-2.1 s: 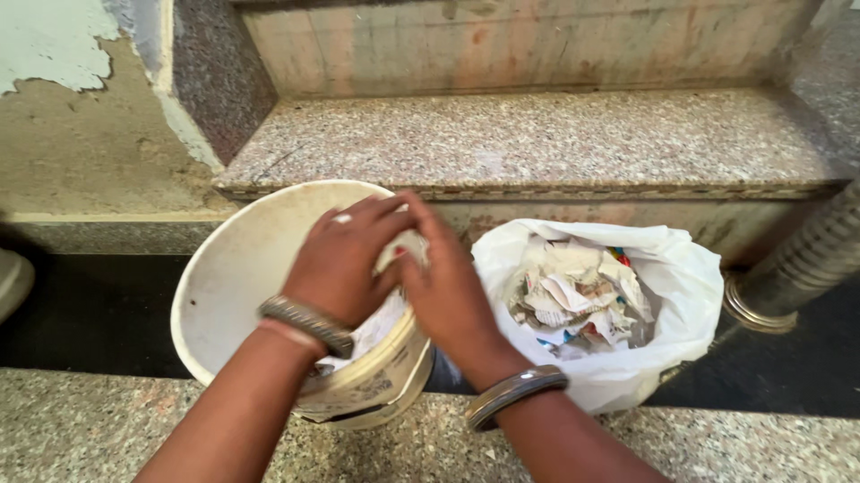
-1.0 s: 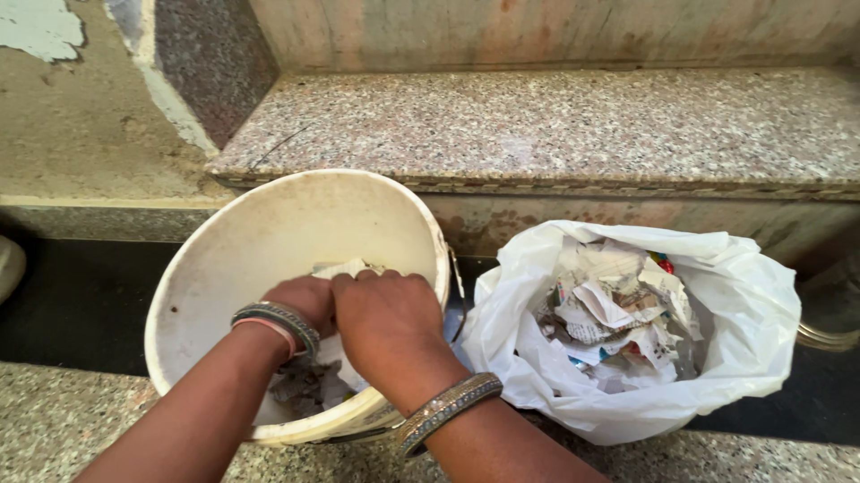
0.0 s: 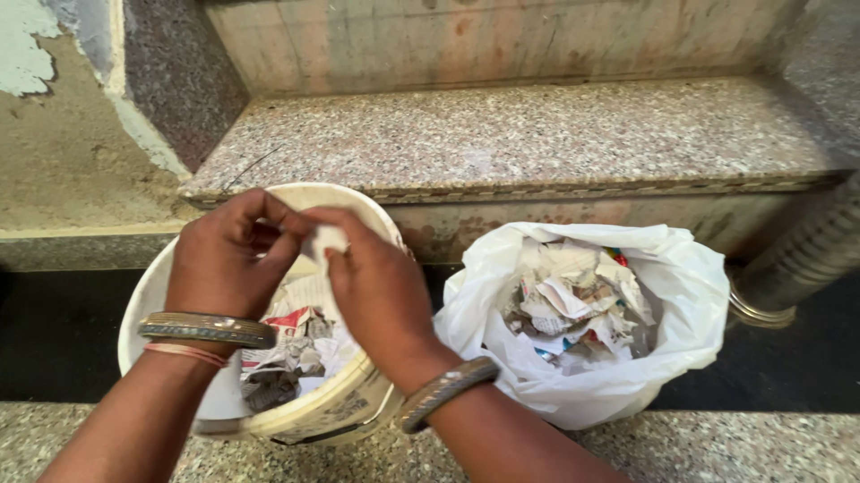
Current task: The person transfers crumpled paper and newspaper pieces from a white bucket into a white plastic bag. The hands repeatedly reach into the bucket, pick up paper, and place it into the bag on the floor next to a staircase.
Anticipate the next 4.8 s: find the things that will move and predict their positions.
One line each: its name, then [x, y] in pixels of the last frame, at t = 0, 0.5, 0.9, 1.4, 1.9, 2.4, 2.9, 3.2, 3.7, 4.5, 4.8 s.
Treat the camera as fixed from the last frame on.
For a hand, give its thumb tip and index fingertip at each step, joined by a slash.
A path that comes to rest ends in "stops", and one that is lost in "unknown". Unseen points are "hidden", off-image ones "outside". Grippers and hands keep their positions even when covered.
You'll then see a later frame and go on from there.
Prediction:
small white lined paper scrap: [327, 241] [445, 259] [516, 270] [584, 280] [565, 283] [565, 283] [565, 283] [565, 283] [565, 283] [565, 283] hidden
newspaper piece with red print: [282, 335] [282, 335] [282, 335] [282, 335] [284, 332] [286, 328] [283, 328] [283, 339] [263, 283] [345, 203] [504, 192]
left hand: [301, 233]/[301, 231] [483, 246]/[505, 218] [550, 288]/[570, 246] [556, 295]/[562, 279] [404, 263]/[412, 244] [295, 335]/[287, 327] [289, 370]/[276, 371] [279, 318]/[280, 326] [240, 253]/[255, 249] [313, 225]/[303, 202] [489, 240]/[510, 206]
right hand: [332, 259]/[322, 221] [507, 266]/[513, 222] [563, 296]/[581, 248] [568, 292]/[571, 260] [411, 259]/[405, 212] [314, 316]/[298, 299] [312, 322]/[309, 309] [301, 322]/[296, 279] [289, 312]/[302, 254] [331, 265]/[342, 237] [522, 233]/[522, 226]

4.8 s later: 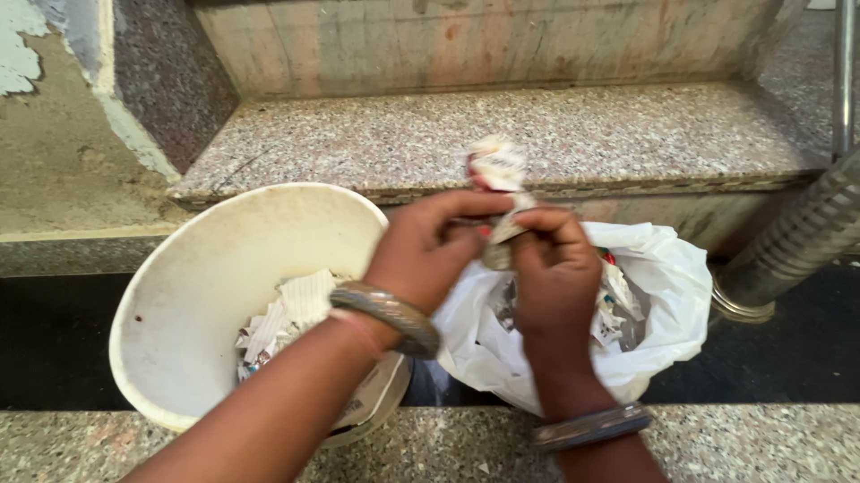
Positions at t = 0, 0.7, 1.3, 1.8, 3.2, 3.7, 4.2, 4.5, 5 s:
newspaper piece with red print: [497, 188] [576, 262] [569, 288] stops
crumpled grey paper scrap: hidden hidden hidden hidden [246, 239] [418, 188] [551, 211] [530, 275] hidden
left hand: [484, 235]/[504, 202] [531, 322]/[537, 289] [373, 250]/[377, 215] [264, 391]/[276, 358] [246, 262]/[256, 245] [417, 210]/[424, 175] [523, 269]/[546, 215] [527, 315]/[530, 276] [521, 328]/[519, 289]
right hand: [516, 229]/[516, 222] [551, 310]/[559, 273] [378, 248]/[372, 192] [274, 364]/[285, 337] [263, 286]/[241, 237] [423, 243]/[437, 184] [534, 269]/[553, 224] [534, 313]/[538, 275] [537, 312]/[535, 281]

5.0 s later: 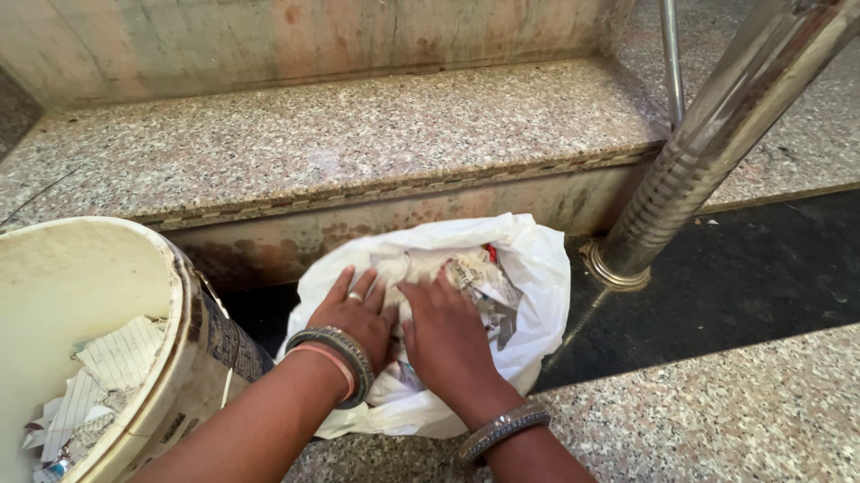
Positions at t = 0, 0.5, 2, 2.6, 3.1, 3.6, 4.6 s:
left hand: [396, 345]/[394, 300] [362, 301]/[371, 271] [180, 369]/[217, 341] [237, 371]/[251, 362] [192, 348]/[201, 340] [169, 352]/[168, 338] [31, 327]/[56, 285]
right hand: [409, 326]/[407, 291] [378, 287]/[368, 251] [199, 331]/[197, 332] [211, 351]/[201, 331] [166, 329]/[155, 314] [77, 321]/[60, 303] outside

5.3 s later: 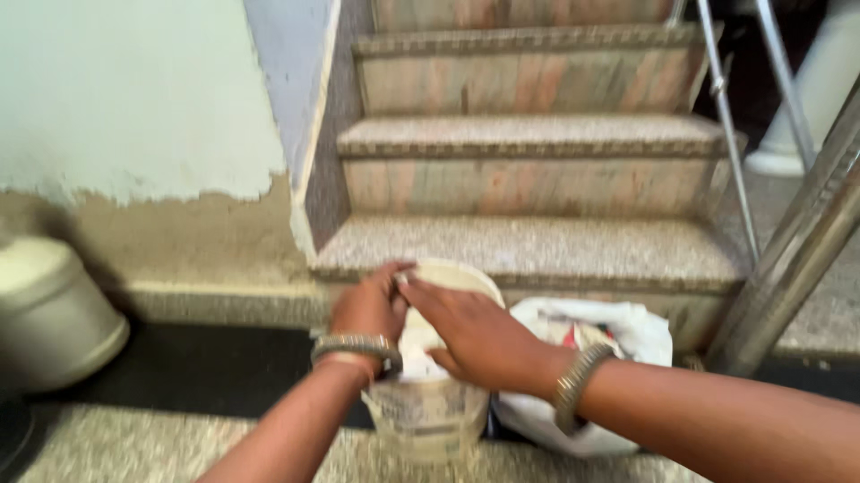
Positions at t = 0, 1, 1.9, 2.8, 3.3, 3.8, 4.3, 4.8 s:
small bunch of white paper scraps: [402, 279] hidden [569, 366] [541, 359] stops
left hand: [404, 291]/[411, 266] [504, 289]/[521, 257] [557, 374]/[572, 331] [431, 365]/[440, 352] [432, 408]/[432, 406] [440, 426]/[439, 427] [429, 354]/[424, 351] [423, 325]/[420, 321]
right hand: [430, 355]/[405, 285] [501, 329]/[507, 278] [562, 373]/[570, 338] [434, 359]/[437, 355] [446, 380]/[450, 377] [451, 398]/[446, 382] [432, 330]/[427, 322] [440, 319]/[431, 290]

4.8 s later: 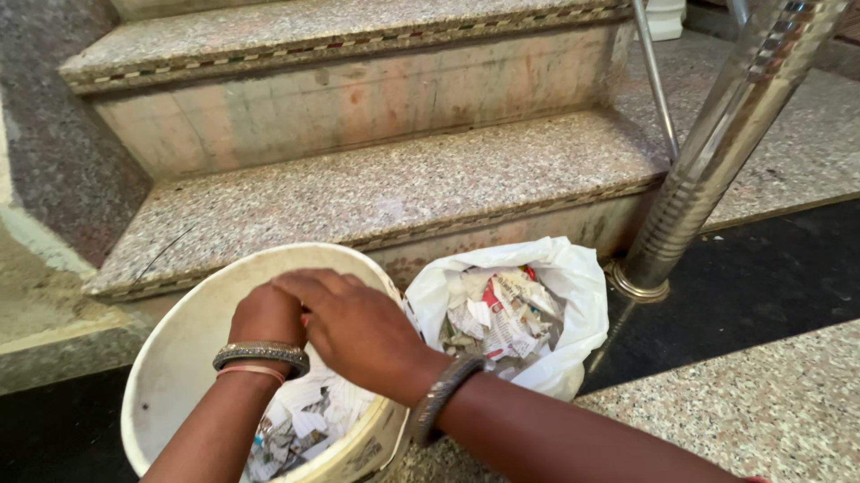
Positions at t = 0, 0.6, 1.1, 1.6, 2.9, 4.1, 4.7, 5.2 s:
torn white paper strips: hidden [478, 266] [488, 295] [488, 307] [488, 307] hidden hidden hidden
bunch of blue and red wrappers and paper: hidden hidden hidden hidden [322, 412] [364, 254] [502, 257] [501, 278]
left hand: [305, 310]/[300, 304] [467, 258]/[468, 257] [484, 312]/[493, 285] [400, 300]/[408, 275] [323, 372]/[323, 363] [387, 227]/[381, 215] [490, 264]/[485, 232] [475, 313]/[476, 307]
right hand: [311, 325]/[285, 281] [469, 265]/[467, 244] [496, 297]/[486, 259] [412, 292]/[392, 246] [305, 375]/[286, 340] [375, 254]/[374, 231] [508, 261]/[498, 228] [523, 273]/[502, 247]

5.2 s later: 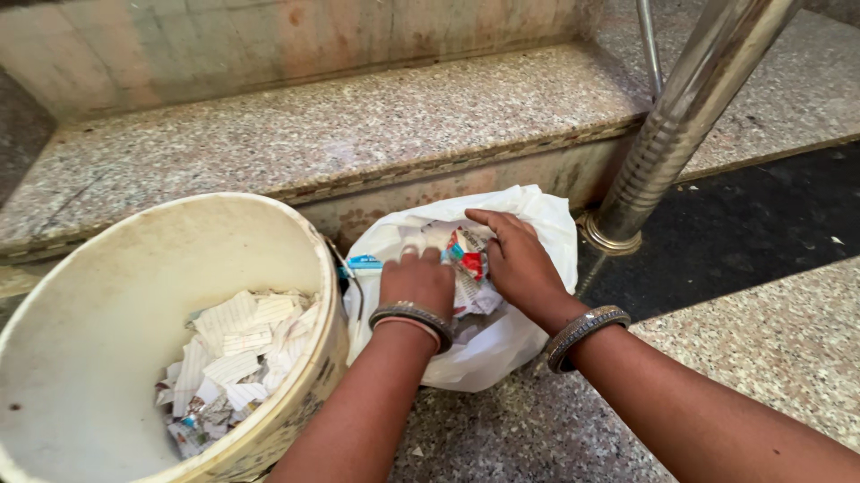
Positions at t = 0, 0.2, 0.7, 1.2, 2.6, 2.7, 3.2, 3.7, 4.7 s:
bunch of blue and red wrappers and paper: [454, 254] [371, 282] stops
left hand: [441, 288]/[443, 281] [441, 261]/[442, 252] [251, 280]/[253, 237] [259, 393]/[263, 359] [308, 363]/[303, 335] [310, 357]/[302, 331] [288, 348]/[290, 342] [303, 379]/[301, 369] [254, 274]/[252, 279]
right hand: [493, 244]/[470, 213] [468, 235]/[443, 203] [245, 272]/[184, 222] [241, 367]/[229, 328] [302, 368]/[317, 355] [300, 372]/[315, 353] [284, 350]/[289, 337] [297, 390]/[309, 360] [237, 304]/[223, 276]

